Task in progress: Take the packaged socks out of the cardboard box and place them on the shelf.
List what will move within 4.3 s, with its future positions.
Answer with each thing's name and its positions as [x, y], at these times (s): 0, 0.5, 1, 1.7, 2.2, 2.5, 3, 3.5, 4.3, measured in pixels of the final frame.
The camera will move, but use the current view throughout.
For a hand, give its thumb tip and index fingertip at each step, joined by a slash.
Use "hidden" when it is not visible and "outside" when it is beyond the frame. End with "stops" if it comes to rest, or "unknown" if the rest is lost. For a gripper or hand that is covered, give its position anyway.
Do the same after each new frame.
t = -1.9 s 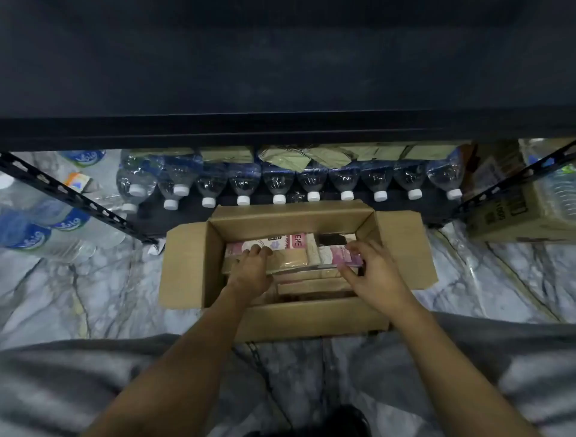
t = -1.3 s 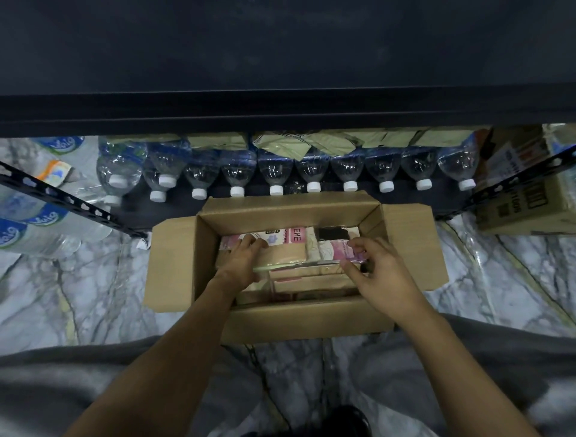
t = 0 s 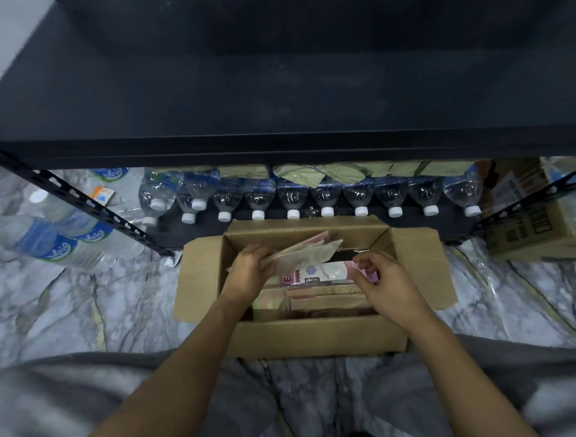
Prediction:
bunch of beige sock packs with pink label and green backing: [292, 254] [261, 241] [270, 240] [280, 243] [274, 242] [247, 232] [94, 212] outside [33, 32]
beige sock packs with pink label: [326, 298] [326, 298] [319, 296] [319, 300] [322, 295] [343, 282] [373, 282] [287, 124] [166, 47]
left hand: [272, 264]/[275, 256] [224, 253]/[224, 238] [235, 252]/[237, 240] [249, 254]/[252, 240] [243, 256]/[245, 241] [209, 255]/[204, 239] [17, 300]/[14, 277] outside [45, 50]/[61, 48]
right hand: [351, 271]/[352, 262] [348, 288]/[351, 276] [332, 292]/[330, 278] [345, 302]/[337, 290] [345, 292]/[339, 289] [370, 278]/[368, 273] [422, 283]/[417, 268] [331, 126]/[331, 124] [193, 45]/[201, 55]

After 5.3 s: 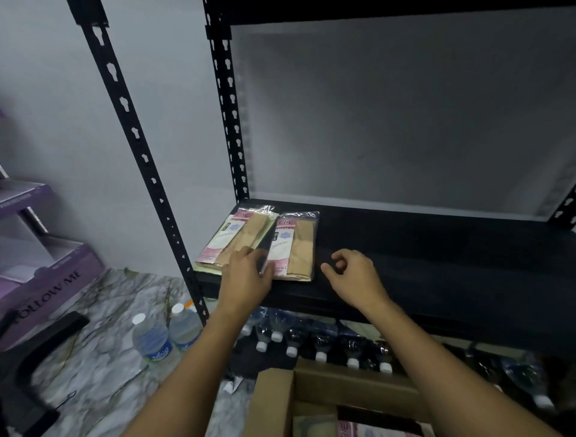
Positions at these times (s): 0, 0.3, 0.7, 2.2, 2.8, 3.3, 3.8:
black sock pack bunched with a purple-label pack: [378, 426] [378, 426] [378, 426] [376, 431] [374, 425] [372, 419] [375, 415]
left hand: [271, 261]/[266, 253] [308, 304]/[301, 284] [372, 398]/[364, 370] outside/[337, 417] [336, 436]/[326, 413] [339, 435]/[319, 410] outside/[331, 435]
right hand: [323, 263]/[332, 256] [364, 311]/[369, 289] [434, 405]/[437, 378] outside/[401, 434] outside/[403, 429] outside/[408, 432] [414, 435]/[412, 429]

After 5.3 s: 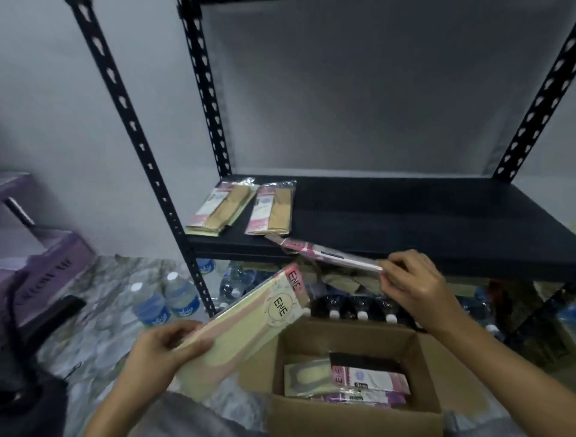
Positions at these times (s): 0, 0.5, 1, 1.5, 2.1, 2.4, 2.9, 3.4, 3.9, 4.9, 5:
green pack of peach liner socks: [241, 329] [195, 228] [228, 201] [231, 206] [233, 202] [229, 206] stops
black sock pack bunched with a purple-label pack: [331, 256] [298, 188] [286, 196] [279, 203] [280, 203] [280, 208] stops
green packs of grey liner socks: [310, 378] [310, 378] [310, 378] [310, 378] [310, 378] [310, 378] [310, 378] [310, 378] [311, 370] [325, 375] [326, 374]
black sock pack with pink label: [367, 375] [367, 375] [367, 375] [367, 375] [367, 375] [367, 375] [367, 375] [367, 375] [359, 367] [364, 390] [363, 392]
left hand: [211, 346]/[208, 339] [173, 241]/[170, 243] [215, 202]/[209, 207] [211, 203]/[201, 210] [233, 203]/[223, 192] [256, 235]/[249, 221] [330, 344]/[321, 324] [333, 371]/[328, 350] [324, 378]/[319, 360] [304, 369]/[305, 352] [303, 367]/[303, 351]
right hand: [385, 272]/[383, 264] [324, 195]/[323, 187] [289, 198]/[284, 192] [266, 211]/[274, 206] [277, 210]/[281, 199] [316, 236]/[322, 221] [385, 346]/[390, 337] [381, 374]/[380, 358] [380, 370]/[382, 355] [380, 387]/[382, 371] [383, 387]/[381, 375]

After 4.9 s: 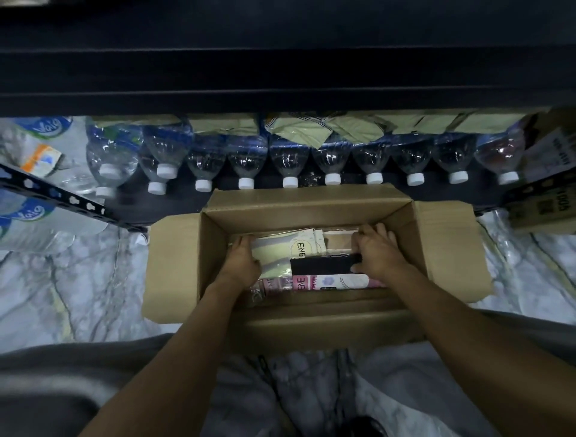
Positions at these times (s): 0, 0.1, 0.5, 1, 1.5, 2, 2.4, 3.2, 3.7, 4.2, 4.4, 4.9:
green packs of grey liner socks: [284, 251] [285, 251] [287, 253] [283, 247] [273, 240] [275, 247] [279, 249] [283, 267] [271, 260] [212, 256] [148, 246] outside
black sock pack with pink label: [331, 271] [331, 276] [328, 283] [301, 273] [294, 266] [325, 264] [328, 266] [328, 272] [329, 261] [340, 252] [330, 243] hidden
left hand: [254, 261]/[253, 237] [251, 261]/[251, 237] [253, 260]/[249, 242] [251, 247]/[250, 230] [255, 266]/[250, 240] [262, 265]/[257, 239] [261, 264]/[259, 236] [266, 272]/[264, 252] [256, 262]/[253, 252] [165, 293]/[149, 285] [51, 354]/[25, 338] unknown
right hand: [352, 268]/[355, 250] [356, 269]/[355, 257] [359, 274]/[354, 265] [326, 262]/[321, 255] [304, 251]/[300, 241] [342, 249]/[339, 236] [345, 251]/[340, 243] [360, 261]/[353, 255] [370, 251]/[360, 248] [388, 261]/[385, 262] [392, 277]/[392, 272] unknown

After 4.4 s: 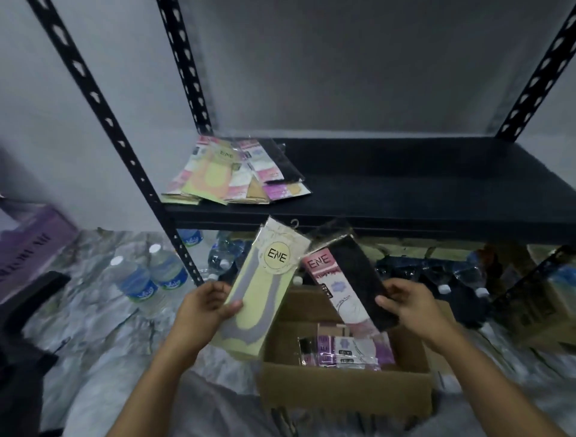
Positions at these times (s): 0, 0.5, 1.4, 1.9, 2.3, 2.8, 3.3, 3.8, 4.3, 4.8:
green packs of grey liner socks: [261, 287] [204, 232] [206, 168] [209, 172] [204, 174] stops
black sock pack with pink label: [347, 284] [314, 219] [265, 164] [262, 167] stops
beige sock packs with purple label: [353, 347] [353, 347] [353, 347] [353, 347] [353, 347] [353, 347] [348, 336] [350, 344] [349, 354] [360, 336]
black sock packs with pink label: [328, 362] [328, 362] [328, 362] [328, 362] [328, 362] [328, 362] [328, 362] [334, 353] [324, 345] [332, 348]
left hand: [242, 304]/[233, 298] [178, 266]/[167, 258] [193, 161]/[186, 164] [192, 164]/[180, 164] [247, 194]/[239, 178] [324, 310]/[318, 289] [322, 339]/[316, 322] [317, 347]/[311, 330] [309, 346]/[306, 328] [308, 336]/[302, 317]
right hand: [376, 303]/[373, 296] [335, 245]/[338, 236] [274, 158]/[281, 163] [274, 157]/[285, 161] [304, 194]/[309, 180] [369, 315]/[371, 297] [366, 342]/[370, 323] [365, 343]/[367, 322] [366, 352]/[368, 338] [377, 336]/[373, 324]

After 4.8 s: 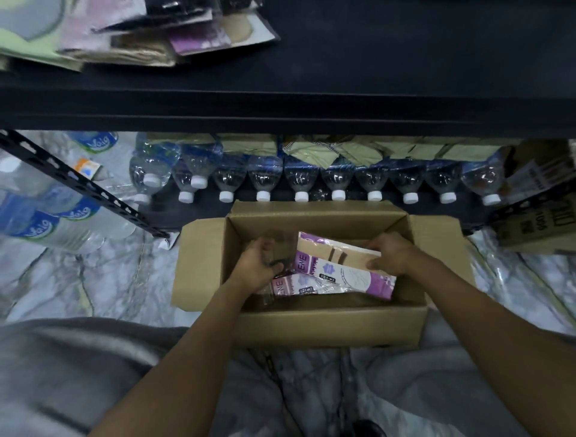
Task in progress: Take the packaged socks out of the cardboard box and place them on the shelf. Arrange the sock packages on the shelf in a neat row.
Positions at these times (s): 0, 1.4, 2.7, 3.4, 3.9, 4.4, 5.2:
beige sock packs with purple label: [344, 266] [417, 219] [398, 236] [370, 77] outside outside outside
black sock packs with pink label: [311, 284] [325, 278] [303, 270] hidden hidden hidden outside
left hand: [281, 267]/[272, 244] [300, 292]/[297, 260] [276, 251]/[273, 250] outside outside outside outside
right hand: [365, 265]/[361, 249] [461, 243]/[466, 239] [442, 254]/[444, 249] [474, 164]/[456, 136] outside outside outside

